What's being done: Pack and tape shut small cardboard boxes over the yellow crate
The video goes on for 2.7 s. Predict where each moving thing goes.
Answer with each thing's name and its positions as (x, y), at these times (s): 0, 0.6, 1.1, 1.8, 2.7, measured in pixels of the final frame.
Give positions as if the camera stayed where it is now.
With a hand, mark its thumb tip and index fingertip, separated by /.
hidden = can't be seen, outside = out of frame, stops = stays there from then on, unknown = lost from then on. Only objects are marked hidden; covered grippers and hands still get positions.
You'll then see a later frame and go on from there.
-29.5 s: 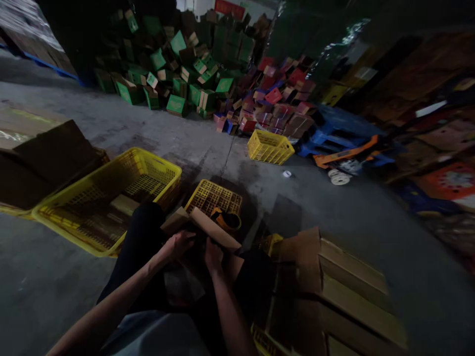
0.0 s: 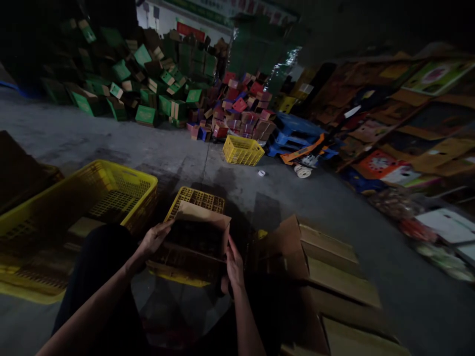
left hand: (171, 227)/(175, 222) (173, 228)/(177, 221) (174, 230)/(178, 224) (176, 232)/(179, 228) (176, 235)/(180, 233)
right hand: (229, 245)/(228, 234) (225, 244)/(225, 233) (224, 244)/(224, 234) (220, 246)/(219, 236) (216, 245)/(213, 240)

